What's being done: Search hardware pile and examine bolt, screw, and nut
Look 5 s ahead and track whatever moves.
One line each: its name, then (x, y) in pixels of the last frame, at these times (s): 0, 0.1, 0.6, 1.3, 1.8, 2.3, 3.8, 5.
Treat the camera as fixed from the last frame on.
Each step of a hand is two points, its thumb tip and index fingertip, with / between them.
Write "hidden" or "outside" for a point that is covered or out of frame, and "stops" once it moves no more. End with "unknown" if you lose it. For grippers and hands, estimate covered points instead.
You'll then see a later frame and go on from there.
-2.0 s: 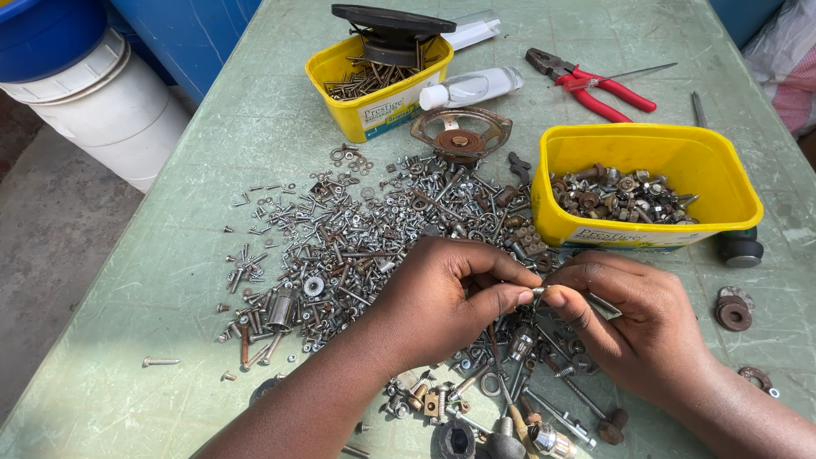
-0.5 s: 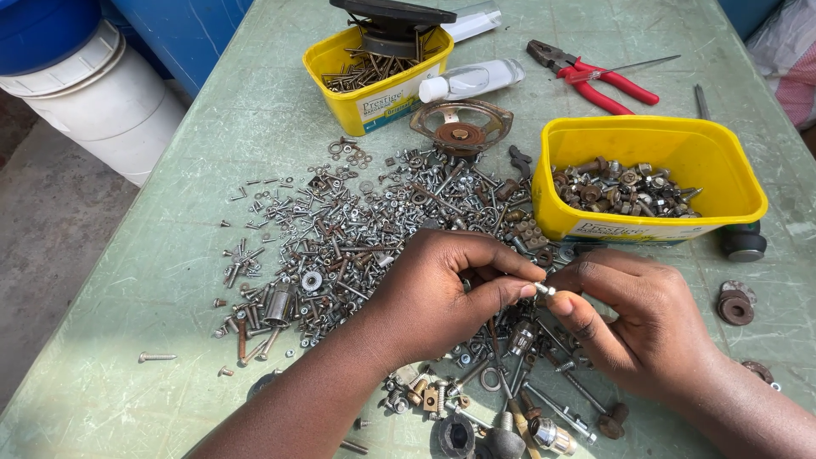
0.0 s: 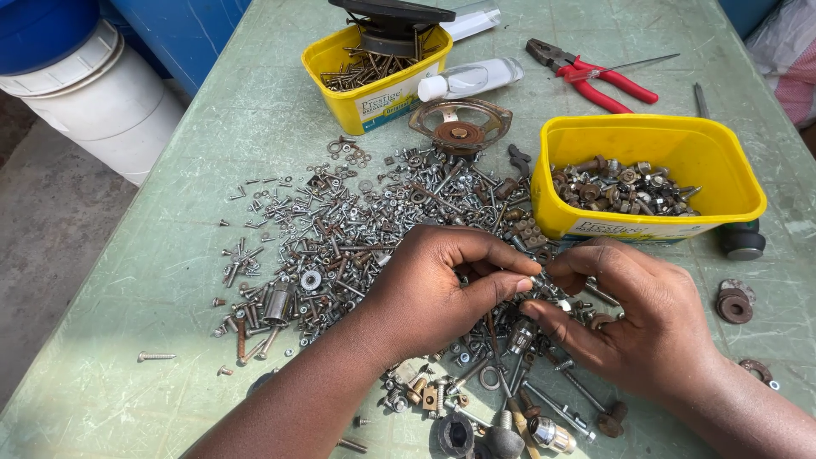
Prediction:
left hand: (528, 282)/(536, 271) (526, 283)/(537, 274) (528, 281)/(538, 268) (528, 287)/(534, 275) (531, 289)/(534, 279) (530, 286)/(530, 277) (535, 289)/(530, 291) (528, 298)/(526, 287)
right hand: (530, 307)/(554, 280) (538, 299)/(549, 283) (543, 293)/(551, 275) (540, 297)/(553, 279) (549, 303)/(550, 288) (541, 299)/(554, 266) (554, 284)/(545, 263) (542, 311)/(543, 296)

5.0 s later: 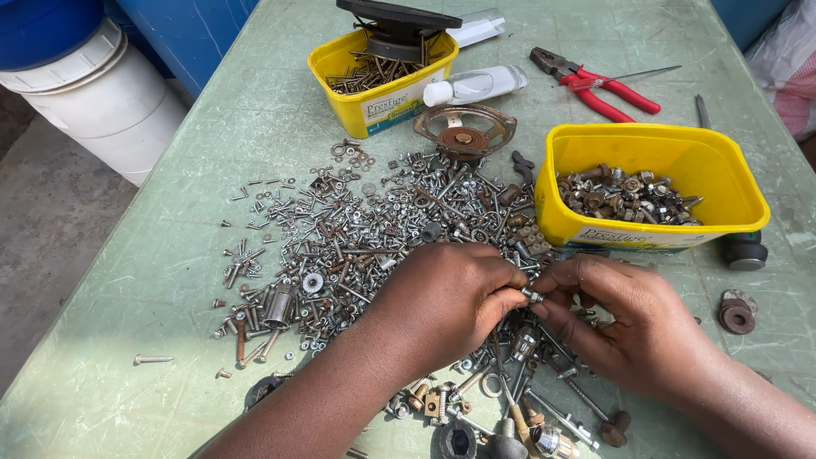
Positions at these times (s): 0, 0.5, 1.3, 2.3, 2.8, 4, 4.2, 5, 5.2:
left hand: (524, 299)/(522, 289) (527, 297)/(520, 289) (526, 300)/(509, 298) (532, 308)/(506, 308) (527, 294)/(498, 297) (525, 298)/(507, 299) (524, 303)/(505, 305) stops
right hand: (539, 312)/(539, 298) (545, 303)/(535, 292) (542, 309)/(541, 294) (544, 304)/(552, 323) (539, 301)/(534, 281) (538, 305)/(543, 295) (539, 303)/(540, 306) (538, 299)/(538, 312) (538, 295)/(566, 322)

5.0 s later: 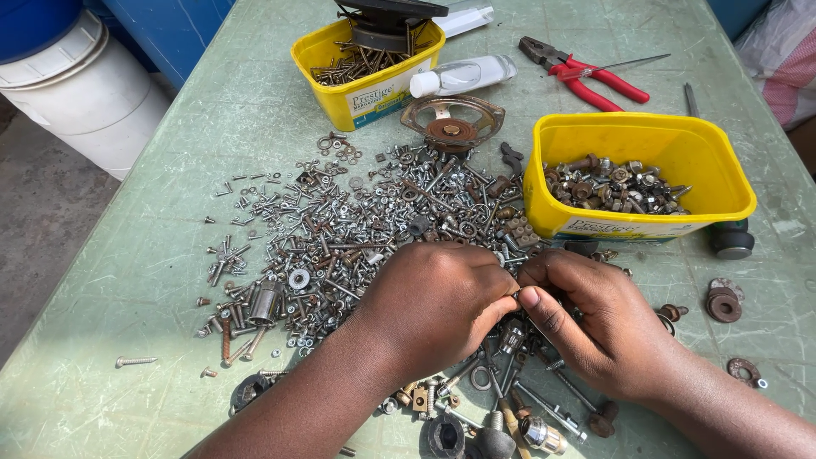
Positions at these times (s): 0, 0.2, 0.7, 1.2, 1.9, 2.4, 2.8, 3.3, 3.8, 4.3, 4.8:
short silver bolt with nut: (518, 295) (519, 295) (521, 296) (523, 291) (533, 285) (641, 163) hidden hidden hidden hidden hidden
left hand: (516, 303)/(497, 306) (512, 302)/(495, 303) (518, 303)/(492, 302) (517, 296)/(495, 300) (513, 298)/(517, 279) (304, 199)/(298, 196) (314, 263)/(313, 247) (300, 232)/(303, 213) (298, 259)/(300, 248) (339, 274)/(346, 218) (359, 283)/(372, 271)
right hand: (529, 294)/(528, 307) (529, 289)/(557, 316) (537, 287)/(561, 315) (532, 297)/(531, 298) (537, 299)/(539, 291) (632, 171)/(648, 151) (467, 245)/(465, 209) (401, 324)/(367, 271) (422, 262)/(420, 245) (430, 306)/(440, 236) (450, 281)/(439, 243)

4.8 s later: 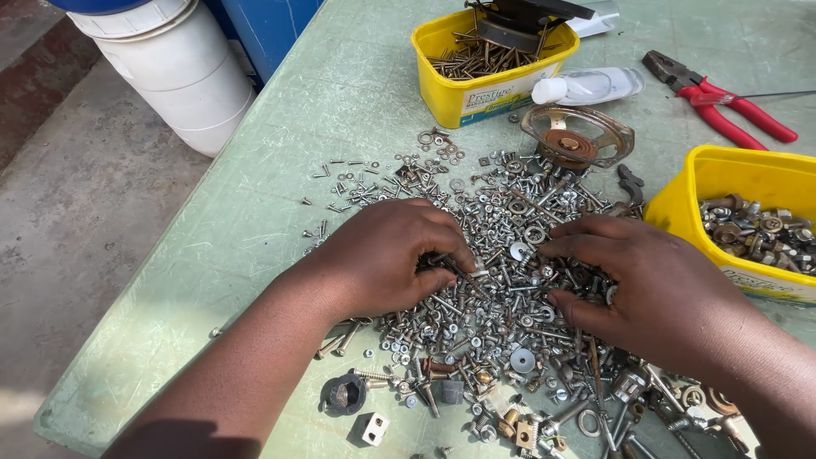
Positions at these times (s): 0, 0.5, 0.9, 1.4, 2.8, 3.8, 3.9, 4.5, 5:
left hand: (456, 283)/(472, 273) (454, 279)/(465, 268) (457, 274)/(465, 265) (450, 257)/(459, 256) (347, 211)/(350, 207) (316, 194)/(323, 191) (317, 211)/(321, 208) (329, 227)/(333, 220) (331, 219)/(335, 207)
right hand: (550, 297)/(539, 253) (555, 288)/(539, 257) (525, 345)/(500, 313) (549, 338)/(533, 318) (432, 206)/(414, 201) (428, 210)/(422, 200) (428, 211)/(422, 201) (409, 205)/(393, 215) (391, 213)/(394, 211)

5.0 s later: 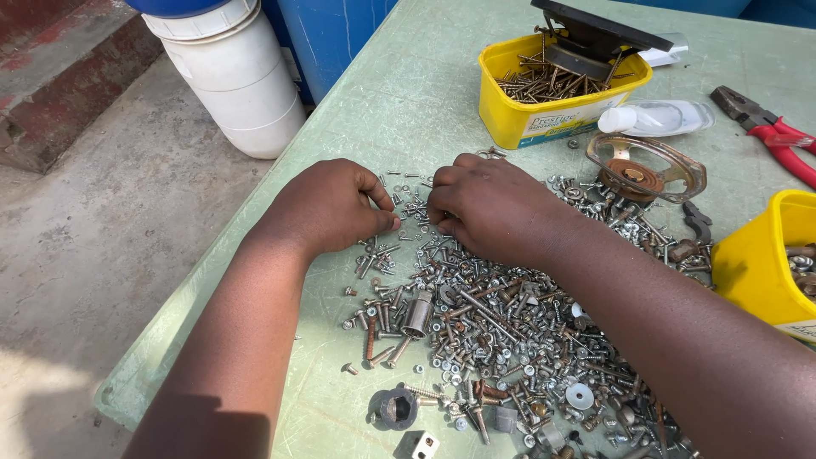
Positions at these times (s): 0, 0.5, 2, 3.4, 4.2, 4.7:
small thin silver screw: hidden hidden hidden (458, 195) (468, 213) (510, 236)
tiny silver nut: hidden hidden (409, 199) (432, 215) (458, 217) (502, 234)
left hand: (385, 225)/(388, 214) (454, 184)/(465, 172) (405, 207)/(416, 198) (425, 223)/(434, 213) (452, 222)/(462, 215) (497, 238)/(507, 227)
right hand: (441, 225)/(444, 223) (459, 183)/(463, 177) (453, 209)/(446, 205) (472, 188)/(469, 190) (479, 209)/(473, 207) (518, 238)/(517, 223)

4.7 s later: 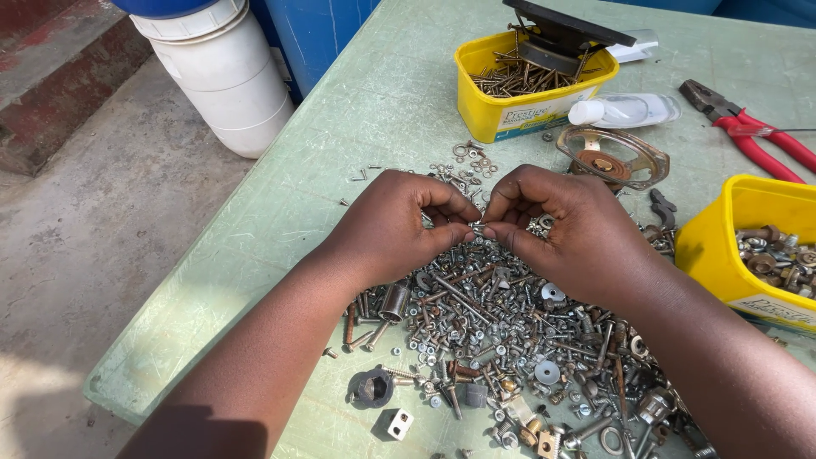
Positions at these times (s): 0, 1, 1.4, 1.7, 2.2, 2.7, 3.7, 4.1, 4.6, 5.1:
small thin silver screw: (481, 227) (516, 266) (518, 258) (517, 260) (520, 267) hidden hidden hidden hidden hidden
tiny silver nut: (474, 226) (511, 267) (515, 258) (510, 256) (491, 244) hidden hidden hidden hidden hidden
left hand: (469, 230)/(479, 219) (513, 280)/(521, 269) (513, 269)/(518, 262) (506, 258)/(511, 258) (476, 242)/(490, 247) (485, 265)/(477, 260) (394, 184)/(399, 190) (401, 236)/(406, 234) (393, 254)/(408, 243) (369, 187)/(380, 191)
right hand: (488, 229)/(486, 214) (518, 275)/(516, 273) (525, 265)/(521, 262) (520, 273)/(520, 260) (526, 276)/(526, 263) (522, 279)/(523, 263) (532, 269)/(535, 253) (533, 268)/(533, 252) (521, 272)/(523, 265) (509, 279)/(511, 268)

